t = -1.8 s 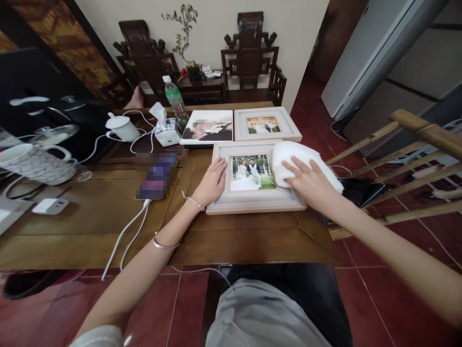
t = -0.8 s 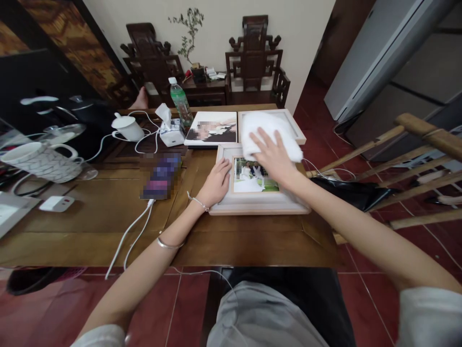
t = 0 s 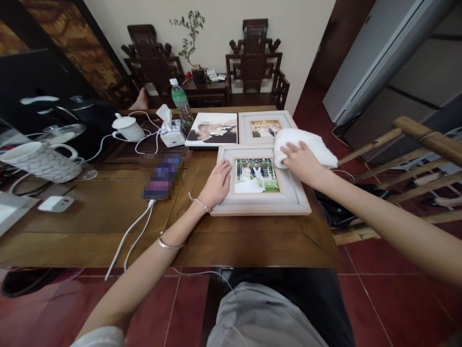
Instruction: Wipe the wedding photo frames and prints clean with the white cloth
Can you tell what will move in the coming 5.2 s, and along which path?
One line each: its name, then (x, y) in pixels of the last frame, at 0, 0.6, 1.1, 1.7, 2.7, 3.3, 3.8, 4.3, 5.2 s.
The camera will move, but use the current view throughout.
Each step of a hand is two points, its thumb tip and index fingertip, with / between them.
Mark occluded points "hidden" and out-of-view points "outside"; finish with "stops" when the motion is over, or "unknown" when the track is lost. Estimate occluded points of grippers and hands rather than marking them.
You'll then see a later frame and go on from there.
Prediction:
white folded cloth: (301, 148) (291, 155) (291, 174) (282, 159) (275, 169) (277, 194) (259, 158) (262, 178) (248, 149)
left hand: (229, 175)/(235, 166) (230, 175)/(235, 166) (229, 175)/(235, 166) (230, 175)/(234, 166) (230, 175)/(234, 166) (230, 175)/(235, 165) (230, 175)/(235, 166) (231, 174)/(235, 166) (229, 169)/(221, 147)
right hand: (287, 162)/(284, 166) (293, 170)/(282, 169) (284, 190)/(274, 192) (277, 174)/(265, 171) (272, 184)/(256, 182) (275, 215)/(263, 221) (254, 173)/(241, 171) (258, 196)/(245, 196) (228, 160)/(226, 156)

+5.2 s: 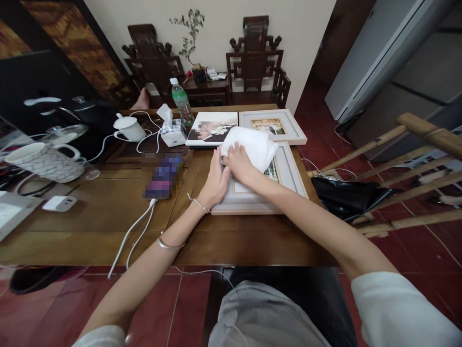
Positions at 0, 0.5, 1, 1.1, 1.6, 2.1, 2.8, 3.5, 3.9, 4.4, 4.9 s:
white folded cloth: (249, 148) (251, 197) (271, 194) (285, 193) (266, 195) (315, 171) (284, 156) (290, 141) (303, 191) (279, 147) (290, 199)
left hand: (229, 168)/(222, 146) (221, 161)/(229, 153) (232, 169)/(232, 162) (233, 171)/(233, 163) (227, 175)/(234, 166) (230, 176)/(234, 167) (236, 176)/(237, 166) (234, 175)/(238, 168) (234, 175)/(237, 167) stops
right hand: (229, 159)/(227, 156) (232, 217)/(232, 219) (256, 215)/(252, 221) (270, 213)/(265, 219) (252, 219)/(248, 222) (307, 189)/(294, 191) (288, 180)/(270, 178) (281, 153)/(276, 157) (314, 210)/(296, 216) (280, 162)/(267, 162) (300, 223)/(274, 222)

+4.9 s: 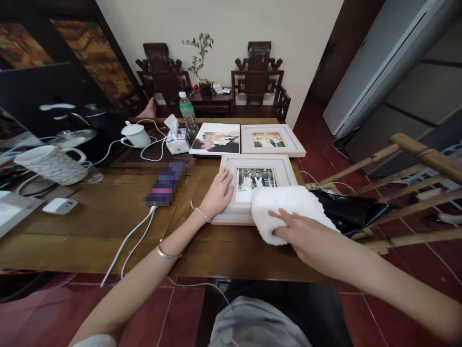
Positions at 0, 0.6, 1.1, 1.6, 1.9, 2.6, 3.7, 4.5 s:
white folded cloth: (289, 211) (283, 167) (286, 211) (280, 166) (289, 206) (277, 164) (269, 166) (266, 154)
right hand: (298, 235)/(272, 233) (278, 183)/(269, 183) (288, 233)/(267, 229) (275, 183)/(263, 181) (289, 225)/(271, 228) (273, 180)/(261, 177) (266, 181)/(252, 180) (266, 172)/(250, 168)

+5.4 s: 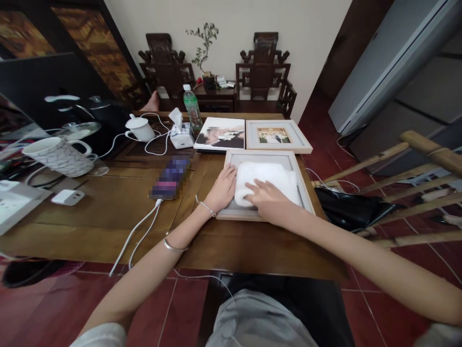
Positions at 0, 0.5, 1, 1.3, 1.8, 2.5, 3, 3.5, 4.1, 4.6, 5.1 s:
white folded cloth: (266, 183) (261, 178) (296, 200) (267, 198) (320, 186) (319, 200) (303, 165) (302, 192) (263, 153) (311, 168) (300, 178)
left hand: (236, 178)/(239, 169) (235, 173)/(236, 157) (239, 178)/(240, 171) (238, 179)/(240, 171) unknown
right hand: (259, 200)/(247, 199) (241, 195)/(237, 194) (268, 217)/(265, 216) (245, 217)/(244, 215) (310, 204)/(301, 206) (324, 226)/(305, 223) (304, 178)/(291, 178) (306, 190)/(289, 190) (254, 166)/(251, 168) (308, 180)/(301, 187) (304, 183)/(287, 184)

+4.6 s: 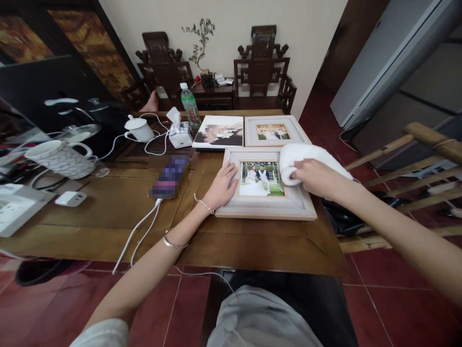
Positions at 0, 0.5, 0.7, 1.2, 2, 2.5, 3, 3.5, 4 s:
white folded cloth: (310, 164) (300, 174) (285, 147) (297, 202) (289, 172) (281, 169) (282, 186) (269, 158) (275, 195)
right hand: (307, 176)/(301, 184) (304, 179)/(287, 181) (286, 164)/(274, 163) (299, 223)/(281, 224) (283, 190)/(271, 190) (281, 186)/(261, 181) (277, 203)/(262, 204) (266, 174)/(251, 172) (269, 214)/(255, 218)

